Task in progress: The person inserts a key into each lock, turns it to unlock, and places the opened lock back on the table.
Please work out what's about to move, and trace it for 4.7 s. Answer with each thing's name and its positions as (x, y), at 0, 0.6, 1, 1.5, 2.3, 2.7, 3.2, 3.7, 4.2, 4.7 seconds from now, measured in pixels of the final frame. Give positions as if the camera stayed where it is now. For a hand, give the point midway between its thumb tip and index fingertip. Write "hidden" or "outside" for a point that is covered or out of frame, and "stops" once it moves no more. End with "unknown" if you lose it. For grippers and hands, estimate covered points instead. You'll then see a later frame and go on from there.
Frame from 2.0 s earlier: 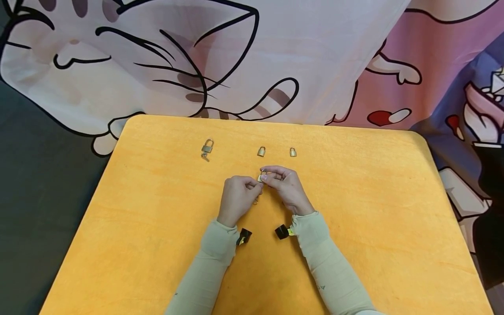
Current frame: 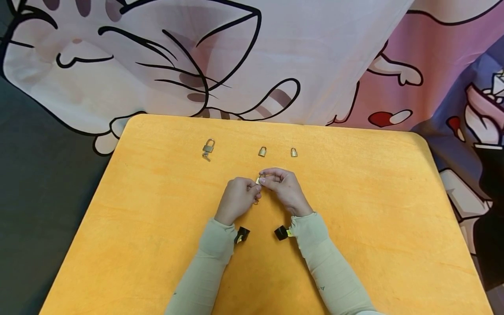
small brass padlock: (258, 179) (258, 180) (259, 173) (255, 160) (238, 146) stops
small silver key: hidden (256, 185) (256, 180) (253, 167) (237, 154) stops
right hand: (259, 178) (259, 177) (260, 170) (255, 156) (236, 143) (233, 147) (232, 147) (242, 135) (266, 138) (269, 145)

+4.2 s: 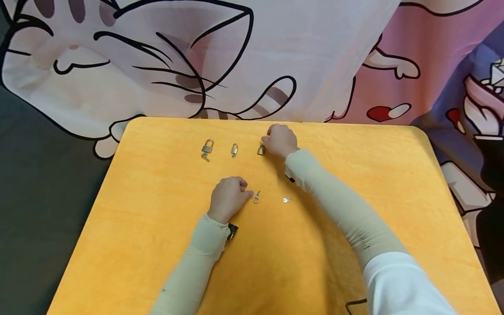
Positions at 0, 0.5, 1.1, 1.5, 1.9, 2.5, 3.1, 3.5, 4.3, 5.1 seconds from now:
medium brass padlock: (261, 151) (261, 151) (260, 150) (259, 151) (260, 152) (265, 162) (265, 168) stops
silver key with ring: (257, 198) (257, 198) (260, 196) (256, 192) (257, 183) (257, 181) (259, 181) (261, 182) stops
left hand: (250, 191) (257, 198) (258, 201) (256, 194) (257, 186) (257, 183) (259, 183) (262, 183) stops
right hand: (264, 136) (267, 144) (259, 148) (258, 153) (260, 152) (263, 158) (264, 166) stops

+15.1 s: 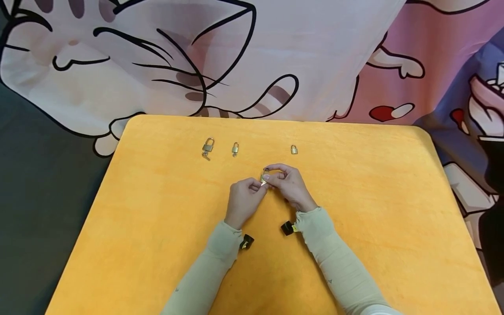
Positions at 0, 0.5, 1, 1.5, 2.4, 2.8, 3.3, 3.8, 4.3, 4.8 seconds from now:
medium brass padlock: (265, 177) (266, 167) (259, 157) (258, 152) stops
silver key with ring: (263, 184) (264, 176) (258, 164) (258, 161) stops
left hand: (266, 189) (262, 186) (257, 185) (257, 185) (266, 186) (278, 192) (289, 201) (288, 203) (286, 204) (275, 199)
right hand: (264, 173) (264, 163) (257, 153) (255, 150) (264, 143) (277, 136) (295, 141) (293, 148) (291, 153) (288, 154)

